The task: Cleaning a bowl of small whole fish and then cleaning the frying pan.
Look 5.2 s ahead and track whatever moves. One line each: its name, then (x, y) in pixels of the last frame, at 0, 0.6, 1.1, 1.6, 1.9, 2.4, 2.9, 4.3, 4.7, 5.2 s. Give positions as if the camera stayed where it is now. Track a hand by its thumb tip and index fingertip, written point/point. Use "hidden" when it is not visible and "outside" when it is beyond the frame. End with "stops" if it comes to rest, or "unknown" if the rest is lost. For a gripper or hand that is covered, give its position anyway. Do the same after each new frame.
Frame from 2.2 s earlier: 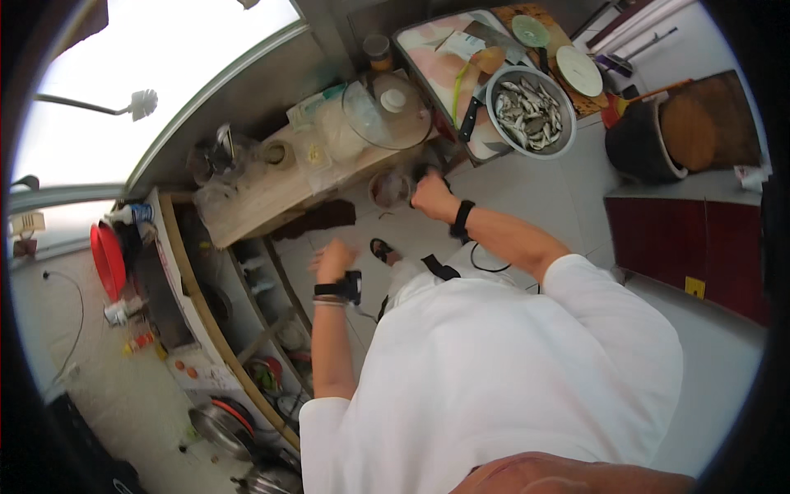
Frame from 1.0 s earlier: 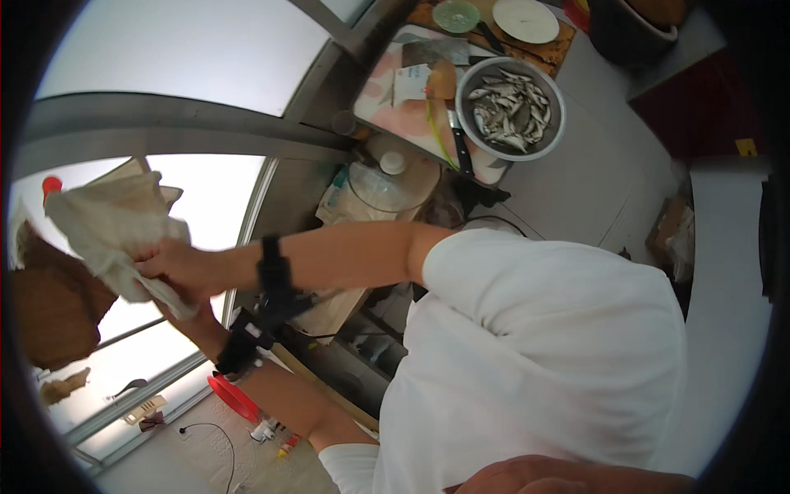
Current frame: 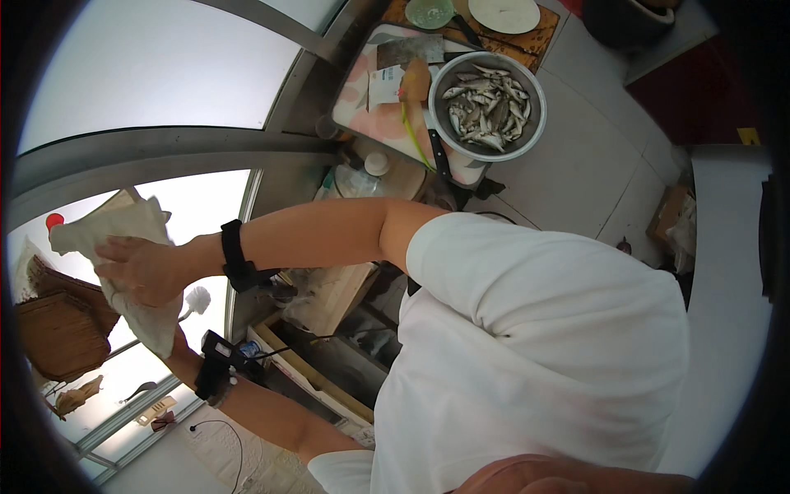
off-white cloth towel: (123, 247) (103, 236) (107, 228) (178, 123) stops
steel electric frying pan with orange base: (362, 464) (362, 464) (362, 464) (362, 464) (362, 464) (362, 464) (501, 426) (466, 354) (442, 365) (421, 357)
left hand: (123, 303)/(117, 287) (129, 282)/(128, 263) (126, 297)/(129, 270) (196, 261)/(178, 247) (328, 260)/(328, 267) (526, 365)/(525, 363) (526, 412)/(525, 407) (514, 360)/(513, 360) (492, 416)/(490, 412) (431, 445)/(427, 435)
right hand: (139, 306)/(110, 275) (128, 274)/(133, 259) (139, 262)/(132, 239) (199, 223)/(197, 224) (285, 129)/(281, 135) (362, 277)/(363, 279) (396, 339)/(398, 339) (405, 436)/(410, 430) (358, 406)/(366, 402) (336, 373)/(341, 367)

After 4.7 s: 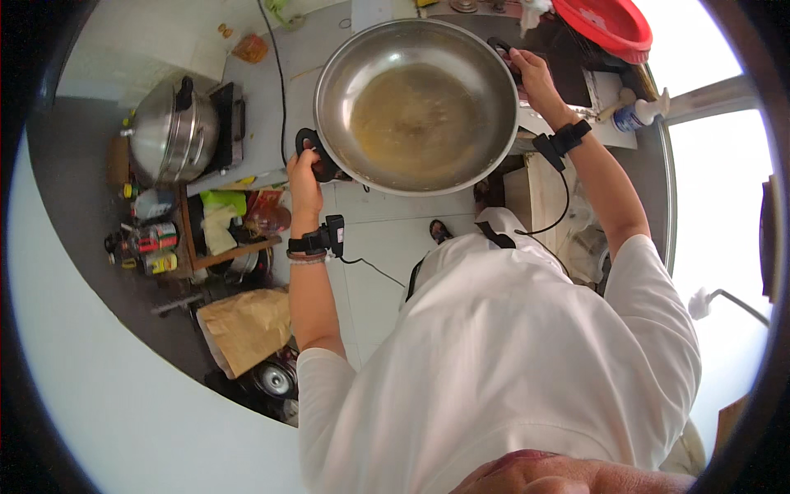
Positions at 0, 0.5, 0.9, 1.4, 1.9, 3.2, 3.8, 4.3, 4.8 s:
steel electric frying pan with orange base: (416, 107) (494, 87) (516, 63) (533, 34) (529, 39) (574, 11) (526, 30) (530, 15) (507, 48)
dark steel wool scourer: hidden hidden hidden hidden hidden (529, 50) (499, 38) stops
left hand: (312, 152)/(318, 152) (364, 59)/(382, 65) outside/(411, 6) outside (370, 55)/(370, 59) (444, 73)/(432, 62) (451, 92)/(436, 74) (471, 87)/(454, 74) (515, 102)/(494, 90)
right hand: (513, 50)/(502, 57) (559, 86)/(555, 94) (538, 102)/(539, 112) (511, 115)/(506, 115) (513, 66)/(511, 75) (554, 40)/(546, 36) (536, 29)/(533, 32) outside outside

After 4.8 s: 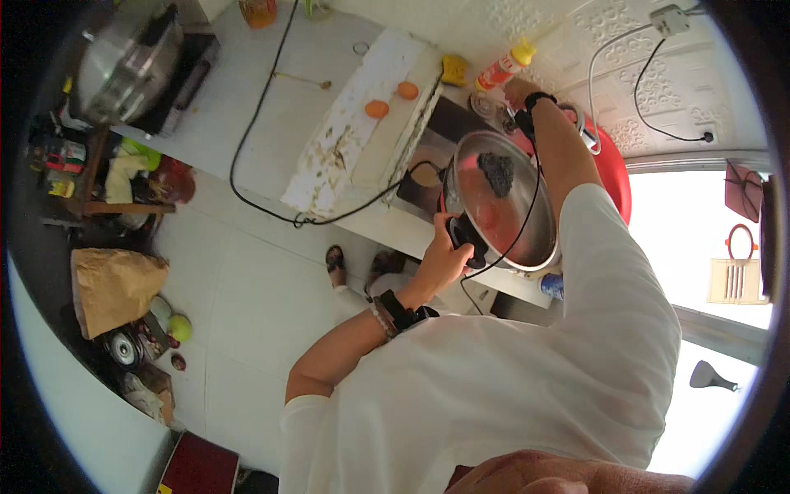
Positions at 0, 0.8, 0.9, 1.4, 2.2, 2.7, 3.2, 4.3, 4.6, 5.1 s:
dark steel wool scourer: (496, 172) (496, 172) (496, 172) (489, 166) (506, 217) (476, 216) (488, 189) (475, 188) (493, 183) (495, 197)
left hand: (470, 249)/(457, 223) (468, 255)/(456, 226) (470, 252)/(457, 223) (482, 225)/(466, 203) (471, 241)/(461, 217) stops
right hand: (502, 96)/(507, 97) (500, 93)/(505, 92) (488, 85)/(492, 82) (508, 190)/(506, 190) (496, 228)/(487, 223) (492, 234)/(477, 218) (503, 210)/(485, 192) (495, 208)/(481, 195) (509, 222)/(496, 210) (510, 244)/(504, 240)

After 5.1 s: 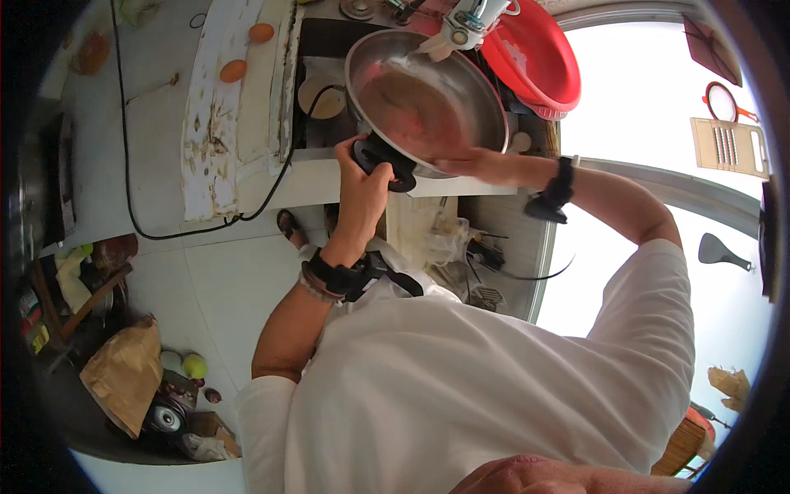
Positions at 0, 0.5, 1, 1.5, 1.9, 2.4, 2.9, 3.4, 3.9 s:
dark steel wool scourer: (415, 98) (423, 111) (366, 66) (433, 86) (408, 141) (465, 127) (467, 112) (468, 98) (395, 158)
left hand: (386, 167)/(366, 140) (387, 170)/(366, 142) (384, 175)/(366, 147) (375, 183)/(362, 152) stops
right hand: (446, 151)/(439, 146) (431, 113)/(419, 94) (374, 73)/(363, 58) (450, 119)/(432, 95) (421, 160)/(388, 137) (477, 147)/(452, 139) (407, 179)/(386, 167) (470, 133)/(456, 120) (405, 174)/(372, 158)

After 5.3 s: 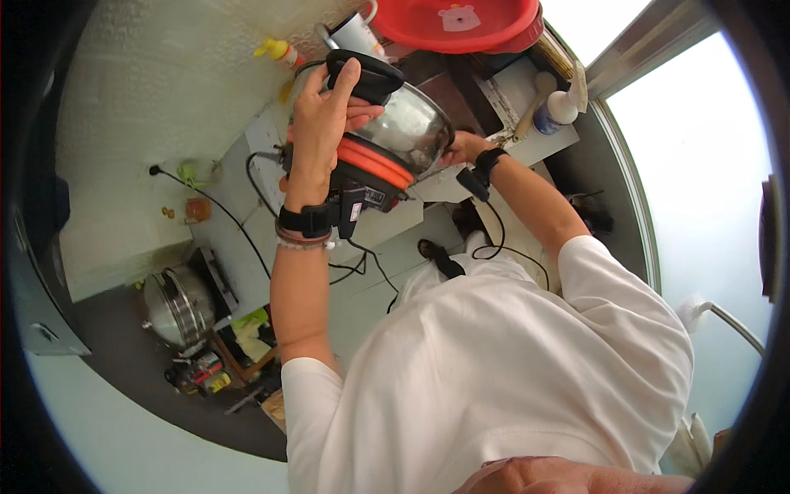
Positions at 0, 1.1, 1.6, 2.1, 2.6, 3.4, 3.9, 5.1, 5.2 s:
steel electric frying pan with orange base: (368, 136) (379, 140) (378, 140) (384, 148) (389, 141) (404, 121) (284, 248) (259, 258) (259, 258)
left hand: (355, 64)/(354, 72) (358, 226)/(341, 204) (361, 224)/(343, 205) (362, 229)/(347, 208) (337, 201)/(327, 182) (420, 72)/(408, 66) (242, 309)/(239, 292) (278, 330)/(283, 313) (277, 329)/(282, 313)
right hand: (427, 140)/(428, 145) (448, 107)/(431, 82) (382, 186)/(362, 187) (370, 179)/(375, 179) (468, 124)/(468, 114) (456, 136)/(449, 136) (345, 178)/(346, 173) (355, 49)/(367, 38) (355, 50)/(367, 40)

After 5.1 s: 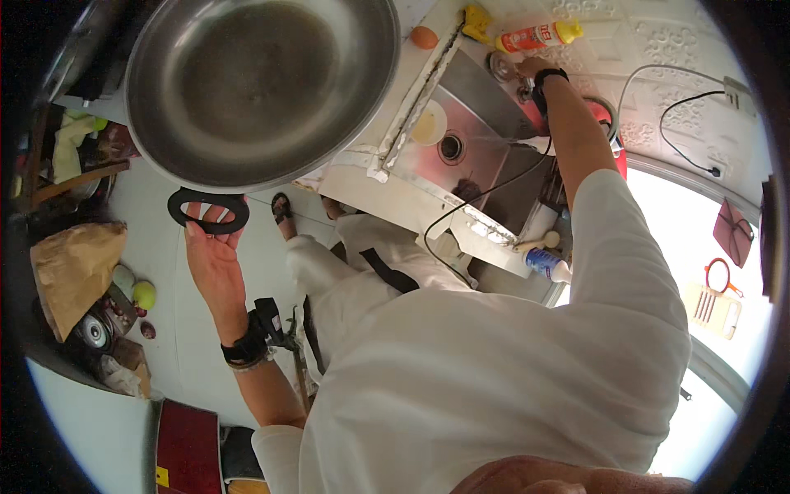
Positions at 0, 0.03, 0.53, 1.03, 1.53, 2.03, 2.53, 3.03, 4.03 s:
steel electric frying pan with orange base: (262, 80) (263, 79) (263, 67) (275, 62) (505, 139) (538, 155) (166, 187) (71, 253) (239, 43)
metal tap handle: (526, 82) (527, 82) (533, 87) (543, 94) stops
left hand: (184, 227)/(199, 193) (183, 225)/(199, 192) (213, 209)/(223, 190) (223, 205)/(205, 176) (523, 308)/(550, 285) (545, 317)/(566, 304) (432, 396)/(408, 428) (149, 402)/(113, 394) (220, 177)/(200, 148)
right hand: (516, 64)/(524, 70) (516, 65)/(524, 72) (489, 91)/(501, 77) (367, 125)/(352, 119) (441, 187)/(438, 185) (454, 195)/(453, 194) (276, 221)/(277, 220) (193, 211)/(199, 215) (344, 61)/(343, 61)

